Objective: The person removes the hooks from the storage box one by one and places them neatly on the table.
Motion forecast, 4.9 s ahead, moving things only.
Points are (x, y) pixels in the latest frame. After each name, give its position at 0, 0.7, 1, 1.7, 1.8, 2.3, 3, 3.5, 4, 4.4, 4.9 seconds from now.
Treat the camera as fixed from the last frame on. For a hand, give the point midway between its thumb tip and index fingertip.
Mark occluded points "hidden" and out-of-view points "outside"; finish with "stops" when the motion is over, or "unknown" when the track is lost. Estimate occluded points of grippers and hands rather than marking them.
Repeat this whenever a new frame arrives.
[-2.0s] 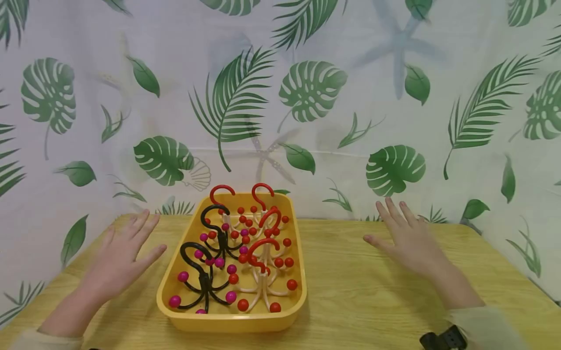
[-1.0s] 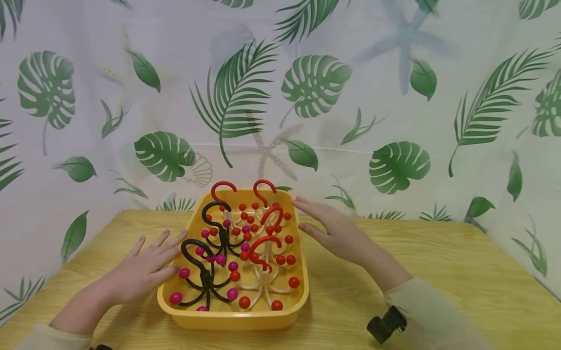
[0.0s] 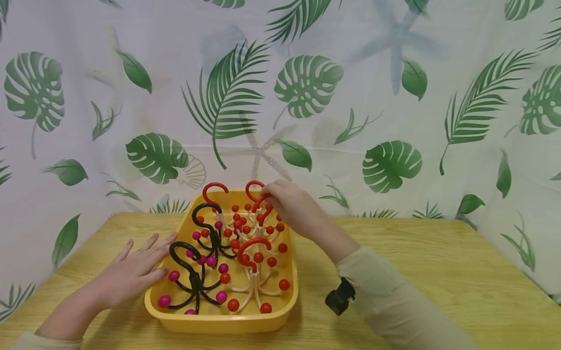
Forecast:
beige claw hanger with red hook: (259, 228) (293, 197) (310, 200) (314, 214) stops
beige claw hanger with red hook: (254, 277) (254, 277) (254, 277) (254, 277) (254, 277) (254, 277) (254, 277) (246, 277) (246, 277) (247, 277) (259, 249)
right hand: (273, 198) (311, 163) (325, 170) (327, 185) (326, 186) (314, 180) (255, 228) (245, 246) (248, 242) (251, 239) (268, 209)

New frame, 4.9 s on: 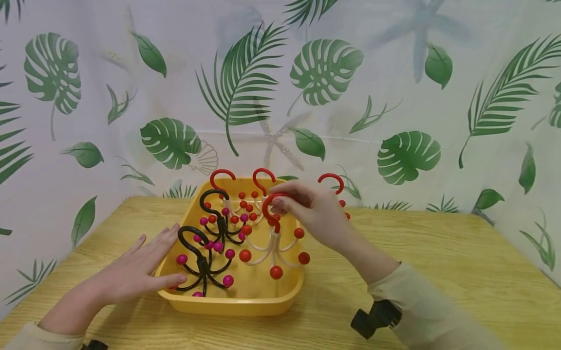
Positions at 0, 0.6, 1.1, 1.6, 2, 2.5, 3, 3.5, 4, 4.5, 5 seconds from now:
beige claw hanger with red hook: (275, 238) (342, 209) (384, 200) (382, 209) (380, 210) (380, 212) stops
right hand: (282, 199) (351, 167) (390, 166) (388, 176) (384, 180) (382, 181) stops

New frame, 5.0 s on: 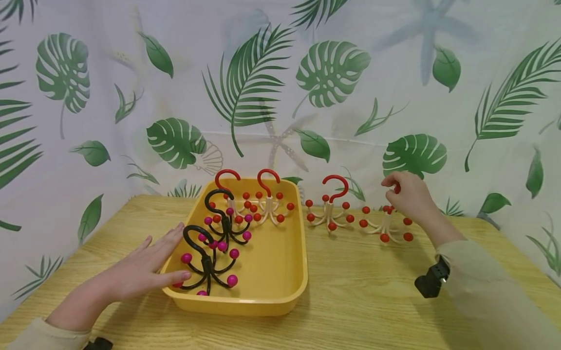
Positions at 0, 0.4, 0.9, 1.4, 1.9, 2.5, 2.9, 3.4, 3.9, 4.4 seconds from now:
right hand: (386, 187) (391, 183) (392, 183) (390, 184) (389, 185) (347, 172) (257, 199) (213, 220) (210, 229) (216, 226)

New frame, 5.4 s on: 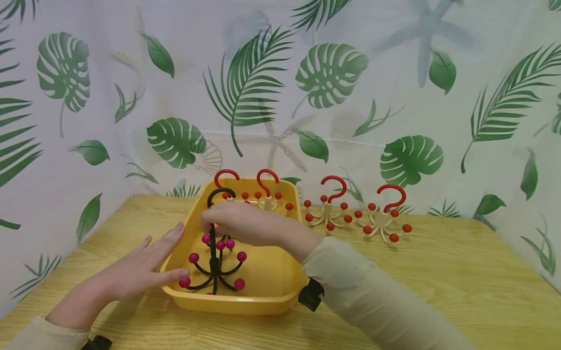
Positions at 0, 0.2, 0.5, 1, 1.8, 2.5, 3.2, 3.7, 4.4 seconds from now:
black claw hanger with pink beads: (215, 265) (222, 264) (234, 254) (277, 225) (345, 231) (328, 245) stops
right hand: (224, 231) (230, 230) (239, 217) (287, 182) (346, 193) (332, 210) (330, 209) (331, 209) (325, 188)

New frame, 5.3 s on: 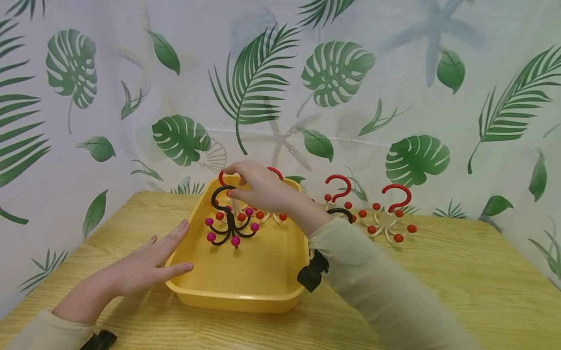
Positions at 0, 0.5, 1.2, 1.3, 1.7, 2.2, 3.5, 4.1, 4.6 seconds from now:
black claw hanger with pink beads: (231, 219) (231, 219) (229, 222) (229, 224) (238, 228) (253, 231) (347, 230) (416, 237) (403, 253)
right hand: (239, 184) (229, 196) (233, 207) (233, 209) (234, 211) (249, 199) (351, 178) (414, 194) (405, 219)

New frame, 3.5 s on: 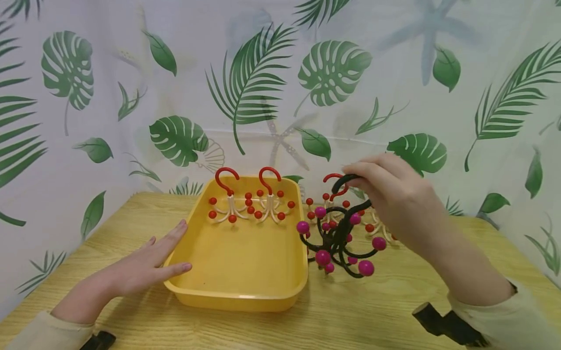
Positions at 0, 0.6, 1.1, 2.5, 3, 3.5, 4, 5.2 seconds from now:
black claw hanger with pink beads: (343, 228) (412, 235) (400, 250) (395, 254) stops
right hand: (347, 176) (410, 192) (402, 217) (398, 222) (377, 192) (297, 173) (251, 171) (240, 186)

